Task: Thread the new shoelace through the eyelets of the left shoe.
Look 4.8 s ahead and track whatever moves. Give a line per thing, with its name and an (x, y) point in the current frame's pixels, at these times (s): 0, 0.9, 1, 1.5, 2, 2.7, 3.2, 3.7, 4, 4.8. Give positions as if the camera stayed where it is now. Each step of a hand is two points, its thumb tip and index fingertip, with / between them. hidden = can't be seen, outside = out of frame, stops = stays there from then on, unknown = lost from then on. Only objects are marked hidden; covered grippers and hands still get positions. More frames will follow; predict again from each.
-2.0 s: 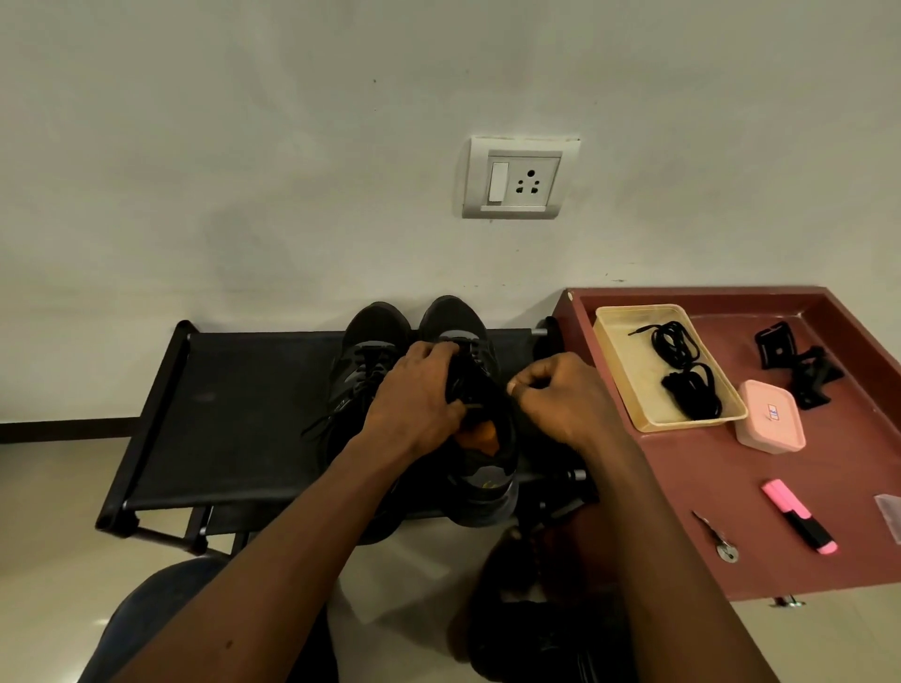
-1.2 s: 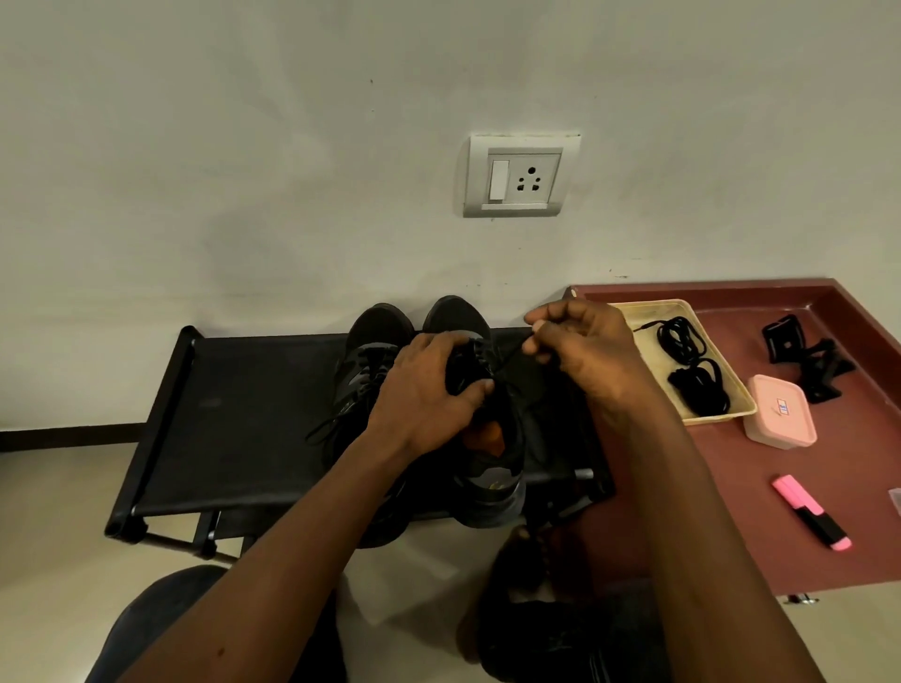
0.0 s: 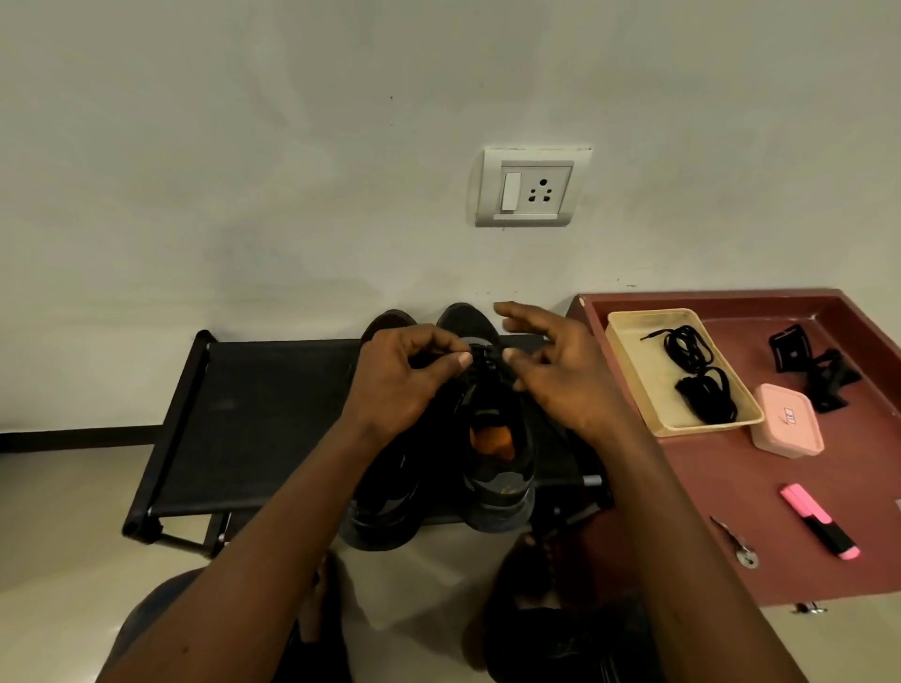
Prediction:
black shoelace: (487, 360) (477, 389) (476, 389) (472, 389) (470, 391) (470, 387) (465, 372) (457, 382) (488, 386) (424, 337)
left hand: (460, 354)/(466, 349) (478, 393)/(463, 390) (473, 393)/(463, 393) (470, 394)/(463, 388) (468, 395)/(466, 388) (455, 390)/(463, 382) (424, 336)/(430, 343) (366, 304)/(374, 317) (469, 391)/(473, 375) (377, 299)/(373, 283)
right hand: (512, 351)/(506, 299) (488, 393)/(489, 392) (485, 394)/(487, 393) (484, 387)/(479, 393) (480, 391)/(475, 393) (483, 387)/(486, 385) (500, 391)/(509, 365) (500, 396)/(517, 374) (504, 399)/(512, 392) (499, 397)/(510, 398)

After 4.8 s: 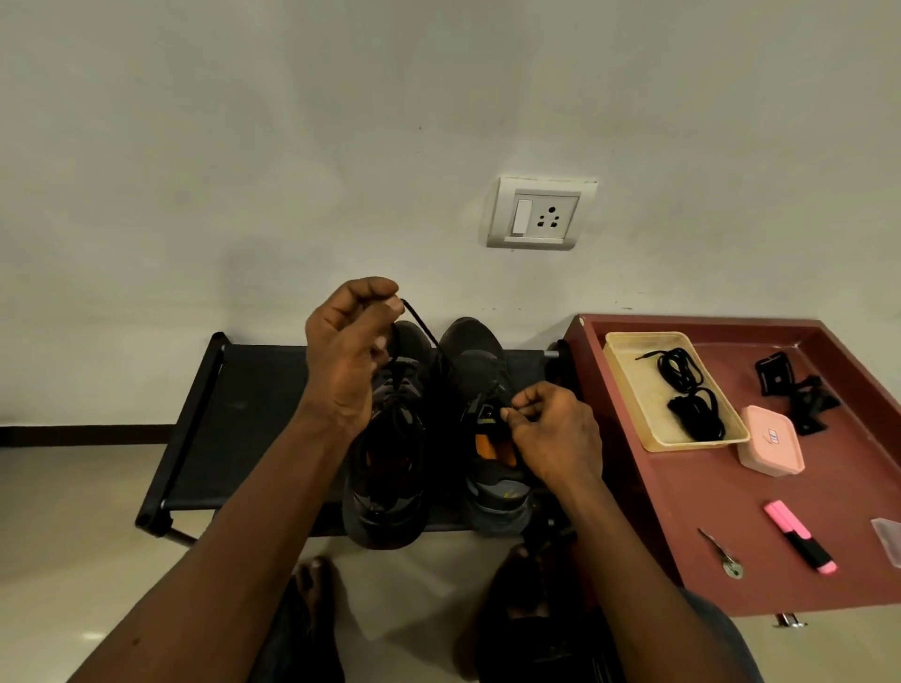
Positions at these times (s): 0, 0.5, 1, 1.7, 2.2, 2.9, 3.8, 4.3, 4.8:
black shoelace: (439, 346) (489, 389) (494, 389) (503, 396) (536, 375) (577, 247) (585, 197) (497, 380) (485, 388)
left hand: (400, 309)/(398, 294) (461, 398)/(475, 376) (457, 378)/(459, 377) (443, 323)/(454, 334) (475, 265)/(513, 248) (598, 37)/(584, 11) outside (450, 295)/(481, 281) (471, 380)/(482, 369)
right hand: (504, 407)/(515, 408) (522, 403)/(506, 384) (536, 397)/(533, 397) (579, 336)/(565, 338) (626, 307)/(611, 261) outside/(635, 22) outside (589, 317)/(571, 293) (499, 381)/(492, 360)

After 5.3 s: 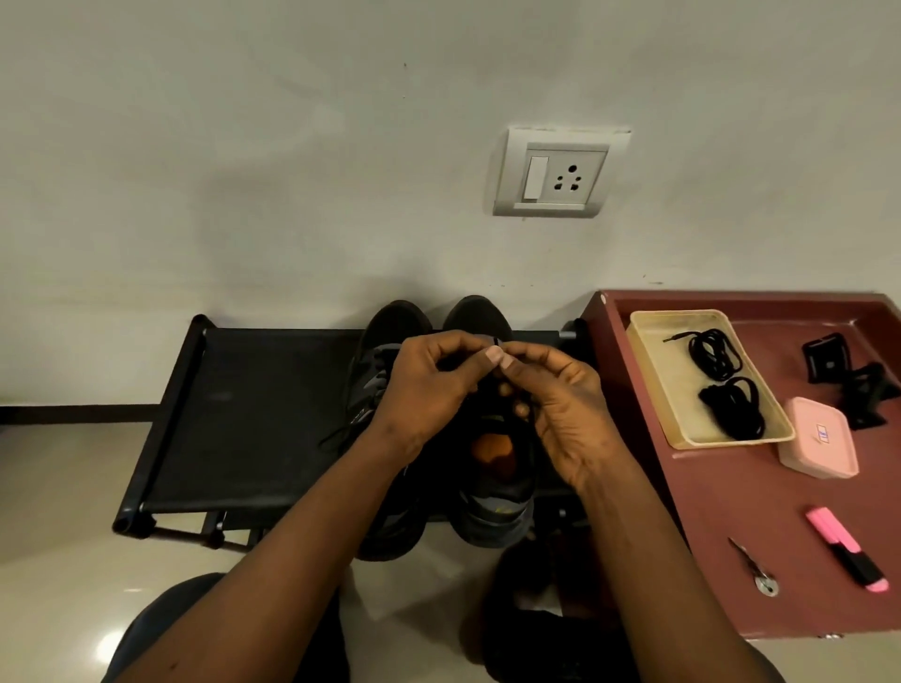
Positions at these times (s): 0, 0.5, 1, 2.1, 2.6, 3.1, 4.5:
black shoelace: (496, 366) (477, 362) (509, 363) (510, 362) (495, 363) (491, 369) (492, 374)
left hand: (492, 353)/(499, 350) (427, 317)/(440, 328) (501, 360)/(509, 340) (479, 341)/(470, 349) (357, 306)/(356, 332) (394, 336)/(388, 326) (434, 352)/(428, 364)
right hand: (502, 364)/(499, 352) (506, 352)/(506, 349) (524, 342)/(522, 340) (542, 327)/(540, 345) (677, 336)/(663, 355) (609, 352)/(623, 324) (588, 358)/(583, 369)

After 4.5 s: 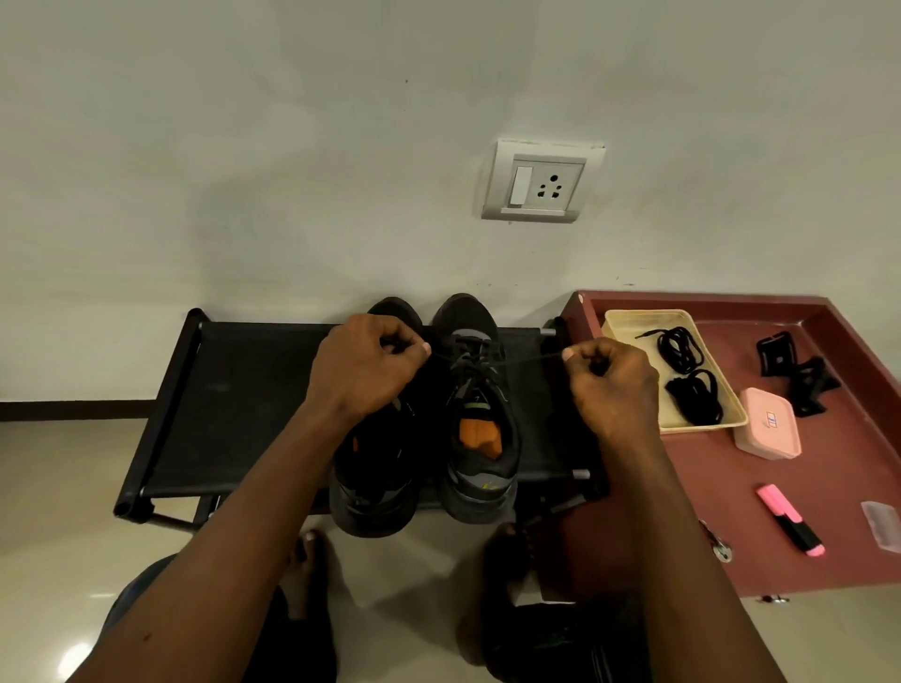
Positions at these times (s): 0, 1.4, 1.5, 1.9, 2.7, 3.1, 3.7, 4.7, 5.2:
black shoelace: (481, 363) (481, 382) (479, 381) (485, 354) (489, 347) (497, 346) (503, 343) (503, 344) (483, 360)
left hand: (428, 343)/(423, 353) (429, 337)/(422, 350) (431, 338)/(407, 369) (460, 307)/(476, 331) (485, 341)/(493, 326) (492, 333)/(496, 334) (494, 351)/(504, 341) (489, 332)/(484, 334) (432, 332)/(428, 356)
right hand: (568, 349)/(563, 359) (512, 387)/(525, 407) (513, 376)/(526, 410) (507, 330)/(496, 345) (490, 350)/(501, 329) (500, 346)/(504, 341) (504, 343)/(517, 342) (508, 333)/(518, 342) (531, 345)/(540, 353)

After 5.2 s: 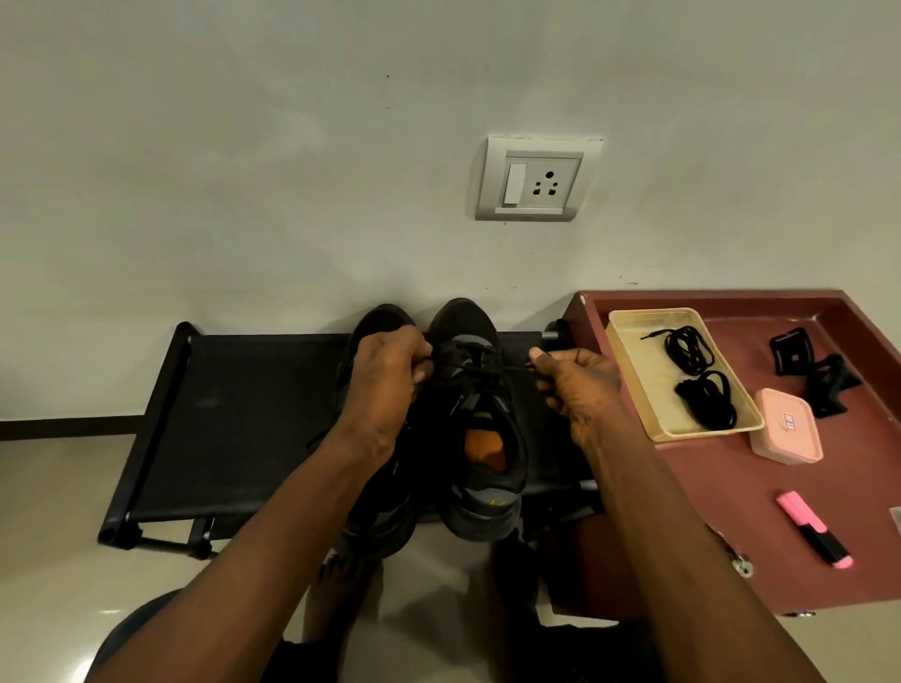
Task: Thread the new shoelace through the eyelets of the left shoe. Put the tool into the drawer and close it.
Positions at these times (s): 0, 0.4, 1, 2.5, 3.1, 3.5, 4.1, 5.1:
black shoelace: (479, 369) (472, 387) (468, 384) (482, 389) (489, 401) (471, 383) stops
red-brown drawer: hidden hidden hidden hidden hidden hidden outside (770, 590)
left hand: (423, 342)/(419, 368) (391, 371)/(384, 412) (384, 387)/(377, 365) (465, 399)/(474, 383) (483, 414)/(482, 412) (479, 429)/(478, 436) (792, 615)/(735, 499) (758, 593)/(731, 507)
right hand: (530, 351)/(540, 359) (535, 365)/(544, 375) (513, 362)/(528, 356) (497, 409)/(485, 387) (497, 420)/(493, 429) (531, 428)/(527, 432) (818, 639)/(820, 653) (790, 619)/(787, 625)

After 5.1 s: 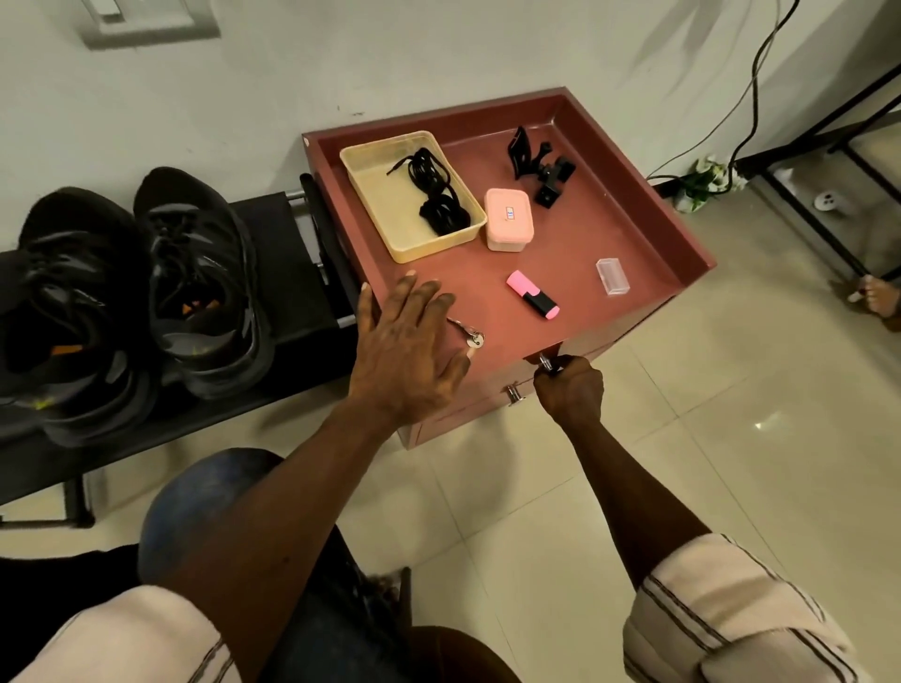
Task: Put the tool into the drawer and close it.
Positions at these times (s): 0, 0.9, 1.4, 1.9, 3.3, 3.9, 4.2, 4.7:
pink and black highlighter: (532, 294) (532, 294) (532, 294) (532, 294) (546, 409) (519, 421) (530, 421) (547, 439)
small metal key-like tool: (467, 334) (467, 334) (467, 334) (478, 339) (511, 419) (497, 433) (500, 435) (523, 448)
red-brown drawer: (535, 360) (566, 419) (581, 431) stops
left hand: (468, 350)/(449, 292) (460, 354)/(442, 299) (460, 357)/(444, 306) (459, 333)/(480, 313) (510, 415)/(503, 413) (481, 405)/(478, 397) (487, 417)/(480, 406) (554, 396)/(553, 385)
right hand: (541, 374)/(543, 379) (622, 501)/(616, 510) (641, 513)/(647, 506) (578, 338)/(581, 326) (547, 423)/(551, 412) (516, 435)/(523, 427) (524, 431)/(530, 428) (607, 376)/(608, 369)

